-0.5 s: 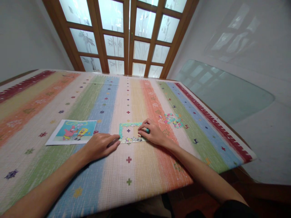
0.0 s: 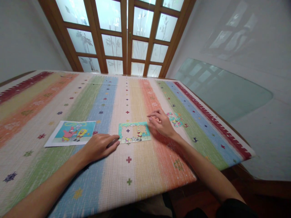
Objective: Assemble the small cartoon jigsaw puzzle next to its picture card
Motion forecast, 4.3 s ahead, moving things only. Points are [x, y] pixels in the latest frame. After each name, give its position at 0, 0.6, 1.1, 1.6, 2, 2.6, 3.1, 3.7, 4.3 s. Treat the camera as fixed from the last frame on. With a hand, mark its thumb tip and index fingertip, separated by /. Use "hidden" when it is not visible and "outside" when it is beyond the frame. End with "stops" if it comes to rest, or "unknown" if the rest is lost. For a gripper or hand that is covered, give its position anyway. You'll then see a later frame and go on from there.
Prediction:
yellow and turquoise jigsaw piece: hidden hidden [174, 122] [160, 121] [141, 130] stops
right hand: [150, 119]/[147, 119] [179, 113]/[177, 114] [173, 123]/[176, 123] [162, 121]/[164, 121] [142, 130]/[142, 131] [142, 130]/[142, 131] [143, 130]/[142, 132] [143, 130]/[141, 132] [146, 135]/[141, 136]

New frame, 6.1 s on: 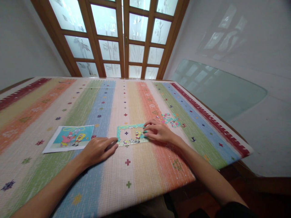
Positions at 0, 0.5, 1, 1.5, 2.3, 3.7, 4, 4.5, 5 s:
pale multicolored jigsaw piece: hidden hidden [175, 120] [174, 121] [151, 124] [133, 135] stops
left hand: [116, 146]/[117, 142] [116, 146]/[118, 142] [116, 145]/[117, 142] [116, 146]/[118, 141] [112, 141]/[116, 135] [116, 145]/[117, 143] stops
right hand: [146, 135]/[144, 133] [172, 120]/[168, 119] [178, 121]/[174, 122] [176, 121]/[176, 123] [152, 125]/[152, 124] [134, 135]/[132, 138] [136, 137]/[135, 138] stops

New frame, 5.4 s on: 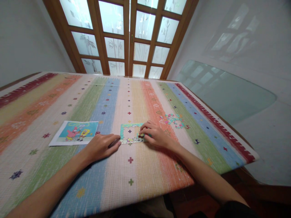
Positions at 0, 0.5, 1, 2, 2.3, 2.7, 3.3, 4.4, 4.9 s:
turquoise patterned jigsaw piece: hidden hidden hidden hidden hidden hidden [167, 117] [154, 121] [146, 128]
right hand: [143, 134]/[140, 138] [146, 138]/[138, 141] [164, 116]/[158, 116] [181, 122]/[181, 123] [178, 123]/[179, 124] [175, 120]/[172, 118] [167, 116]/[165, 115] [155, 123]/[152, 121] [149, 128]/[144, 129]

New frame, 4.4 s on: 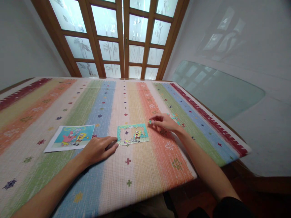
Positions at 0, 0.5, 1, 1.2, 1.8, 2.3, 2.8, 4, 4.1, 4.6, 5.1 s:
turquoise patterned jigsaw piece: [150, 122] [143, 129] [142, 130] [140, 130] [140, 129] [139, 129] [137, 131] [135, 134] stops
right hand: [151, 123]/[149, 121] [146, 128]/[141, 130] [143, 130]/[141, 132] [142, 131]/[139, 133] [143, 129]/[138, 131] [140, 130]/[138, 130] [139, 132]/[137, 132] [137, 136]/[136, 137] [136, 135]/[135, 136] [136, 134]/[134, 135] [139, 131]/[136, 134]

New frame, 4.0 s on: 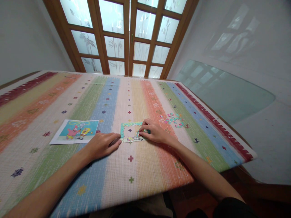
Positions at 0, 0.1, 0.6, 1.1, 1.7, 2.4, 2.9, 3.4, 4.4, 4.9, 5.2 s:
right hand: [140, 134]/[139, 135] [140, 133]/[138, 134] [139, 132]/[137, 133] [143, 129]/[139, 132] [170, 114]/[165, 115] [170, 118]/[170, 119] [179, 118]/[175, 118] [183, 119]/[176, 117] [182, 121]/[182, 122] [182, 117]/[177, 116] [180, 116]/[176, 114]

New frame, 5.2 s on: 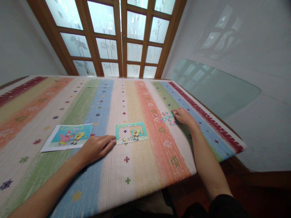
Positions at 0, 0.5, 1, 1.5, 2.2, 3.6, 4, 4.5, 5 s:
turquoise jigsaw piece: [173, 113] [169, 113] [144, 123] [137, 126] [137, 127] stops
right hand: [174, 114]/[171, 112] [171, 112]/[170, 113] [144, 122]/[143, 121] [139, 127]/[136, 126] [139, 127]/[137, 128] [137, 129]/[134, 124] [137, 138]/[132, 123] [140, 140]/[133, 122] [139, 139]/[134, 123]

